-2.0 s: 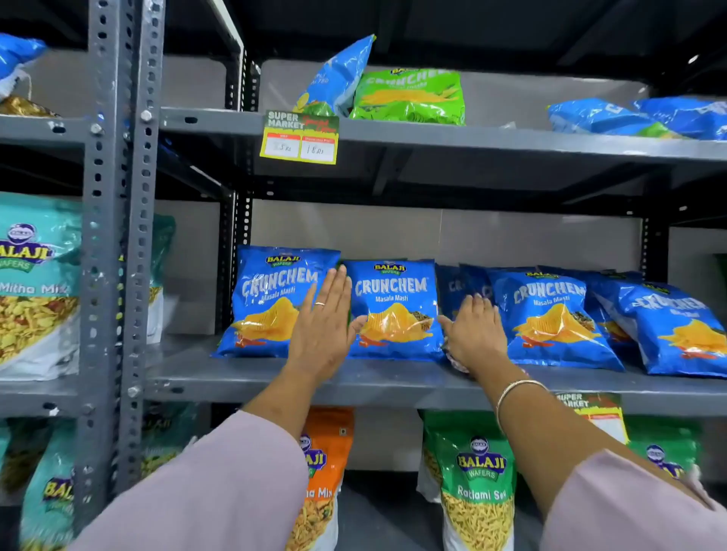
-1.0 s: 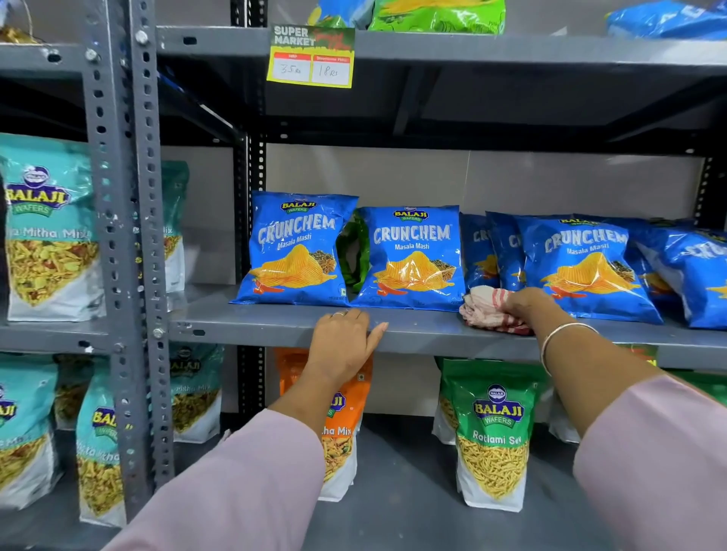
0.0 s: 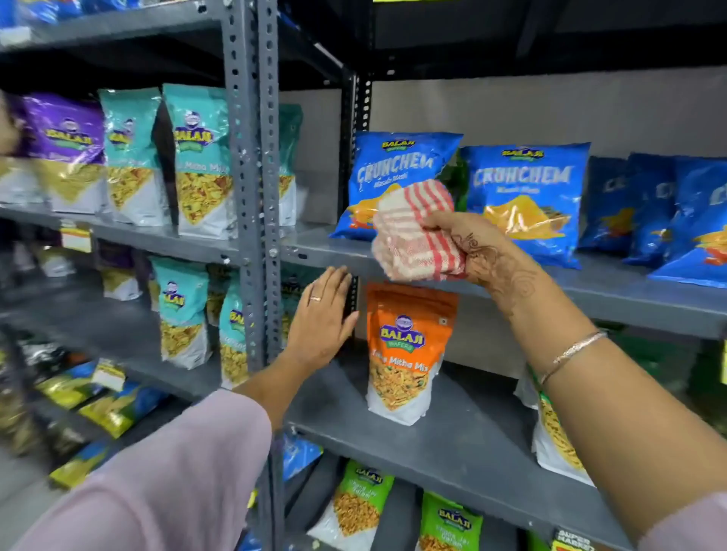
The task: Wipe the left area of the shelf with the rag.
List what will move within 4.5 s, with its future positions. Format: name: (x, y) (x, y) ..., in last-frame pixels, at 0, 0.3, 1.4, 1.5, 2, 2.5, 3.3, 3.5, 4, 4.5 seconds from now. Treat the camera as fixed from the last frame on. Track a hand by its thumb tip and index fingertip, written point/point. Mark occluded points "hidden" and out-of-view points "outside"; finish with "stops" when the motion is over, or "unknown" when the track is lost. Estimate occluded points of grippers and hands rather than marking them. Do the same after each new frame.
red and white checked rag: (416, 233) (351, 322) (335, 393) (340, 391) (337, 384) (334, 365) (358, 355) (343, 356) (329, 382) (336, 399)
left hand: (355, 311)/(342, 282) (296, 316)/(285, 284) (287, 254)/(273, 222) stops
right hand: (415, 227)/(419, 227) (348, 312)/(344, 310) (307, 397)/(323, 388) (318, 386)/(335, 376) (321, 374)/(338, 367) (322, 367)/(334, 353) (342, 356)/(362, 342) (329, 359)/(339, 345) (309, 391)/(316, 372) (315, 417)/(325, 396)

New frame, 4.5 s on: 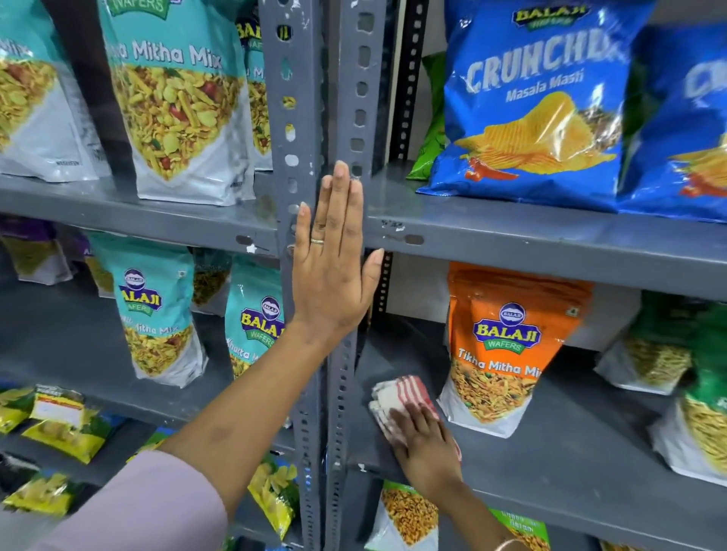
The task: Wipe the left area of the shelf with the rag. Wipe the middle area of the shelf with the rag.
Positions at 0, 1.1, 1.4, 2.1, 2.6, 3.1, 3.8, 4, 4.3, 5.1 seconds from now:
red and white checked rag: (409, 414) (434, 444) (505, 463) (629, 478) (589, 435) (589, 402) (560, 389) (557, 377) (547, 379) (624, 457)
left hand: (374, 233)/(345, 175) (440, 312)/(416, 251) (459, 368)/(434, 316) (561, 484)/(518, 448) (576, 500)/(545, 441) (580, 521)/(527, 470) (583, 519)/(530, 466) (582, 527)/(529, 474) (581, 531)/(532, 469) (581, 524)/(525, 481)
right hand: (389, 445)/(391, 410) (410, 461)/(408, 430) (499, 484)/(473, 444) (615, 496)/(591, 454) (590, 456)/(581, 423) (582, 418)/(581, 393) (559, 406)/(554, 381) (540, 384)/(542, 365) (539, 392)/(540, 370) (623, 490)/(613, 452)

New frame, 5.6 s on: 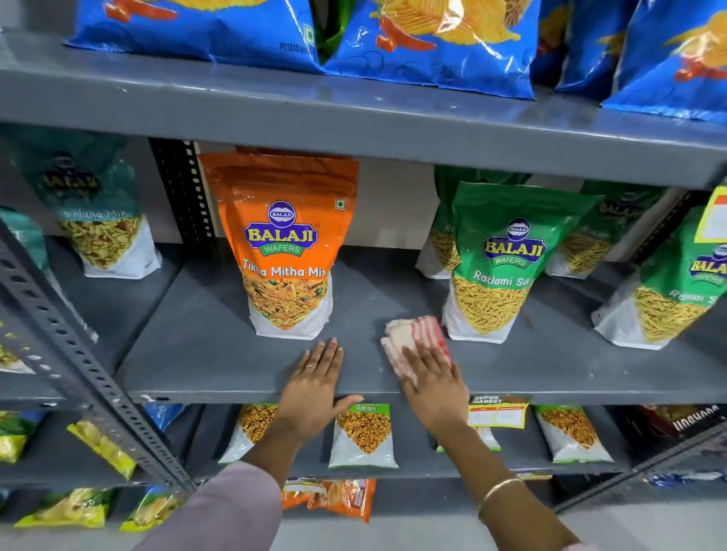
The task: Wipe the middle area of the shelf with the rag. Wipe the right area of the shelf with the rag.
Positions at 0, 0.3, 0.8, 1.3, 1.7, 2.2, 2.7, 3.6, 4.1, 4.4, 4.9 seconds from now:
red and white checked rag: (416, 348) (442, 356) (482, 367) (580, 339) (566, 322) (559, 305) (521, 286) (517, 266) (532, 306) (546, 347) (623, 364)
left hand: (361, 397)/(339, 342) (361, 393)/(338, 340) (379, 389)/(344, 349) (526, 385)/(472, 346) (521, 373)/(462, 344) (493, 378)/(462, 341) (495, 378)/(463, 339) (497, 381)/(461, 354) (492, 380)/(461, 343) (505, 366)/(457, 366) (509, 369)/(456, 371)
right hand: (405, 371)/(408, 340) (439, 382)/(436, 352) (489, 396)/(474, 367) (579, 360)/(570, 336) (561, 339)/(555, 316) (539, 318)/(547, 299) (515, 298)/(515, 283) (499, 278)/(500, 267) (528, 326)/(524, 304) (549, 379)/(541, 348) (614, 379)/(614, 361)

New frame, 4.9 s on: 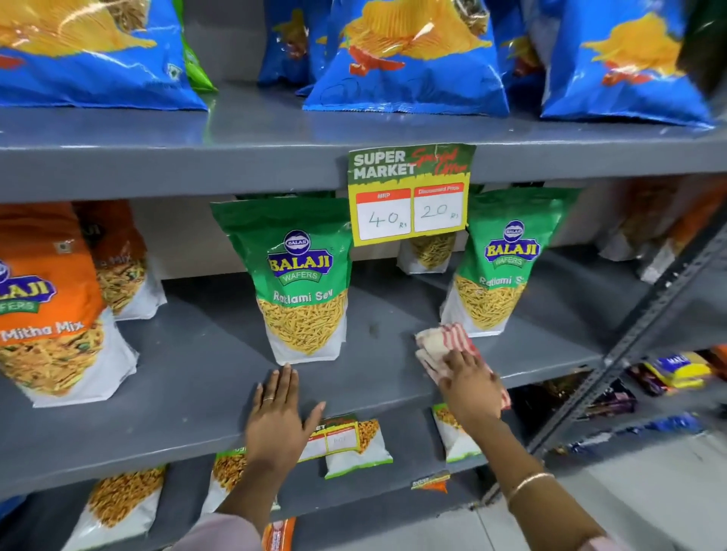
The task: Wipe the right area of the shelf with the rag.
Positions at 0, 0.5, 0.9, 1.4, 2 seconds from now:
red and white checked rag: (454, 358) (399, 301) (382, 353) (402, 327) (421, 344)
left hand: (319, 391)/(287, 400) (363, 385)/(330, 386) (380, 392)/(350, 362) (364, 405)/(307, 378) (397, 359)/(363, 332)
right hand: (444, 376)/(449, 356) (422, 315)/(405, 295) (404, 354)/(386, 348) (404, 336)/(392, 332) (439, 353)/(422, 340)

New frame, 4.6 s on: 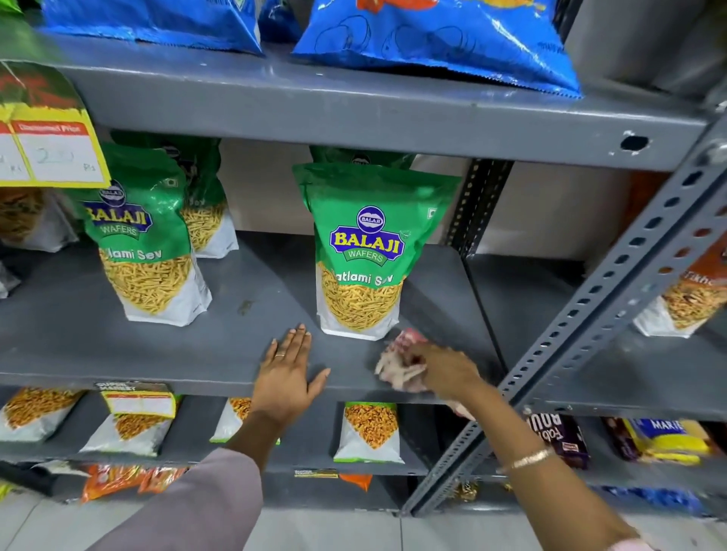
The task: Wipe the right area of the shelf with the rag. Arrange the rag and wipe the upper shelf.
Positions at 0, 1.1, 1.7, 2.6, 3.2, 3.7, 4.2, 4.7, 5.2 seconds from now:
red and white checked rag: (409, 365) (454, 341) (459, 290) (437, 271) (402, 369) (412, 363) (335, 364) (308, 329) outside
left hand: (329, 365)/(304, 332) (325, 371)/(305, 326) (325, 365)/(305, 327) (324, 365)/(305, 327) (326, 365)/(306, 331) (282, 367)/(262, 334) (274, 364)/(261, 335) (229, 284)/(259, 321) outside
right hand: (409, 382)/(402, 355) (434, 334)/(449, 323) (444, 295)/(450, 275) (425, 286)/(406, 263) (435, 385)/(408, 366) (411, 378)/(399, 359) (359, 374)/(345, 357) (321, 346)/(303, 311) outside

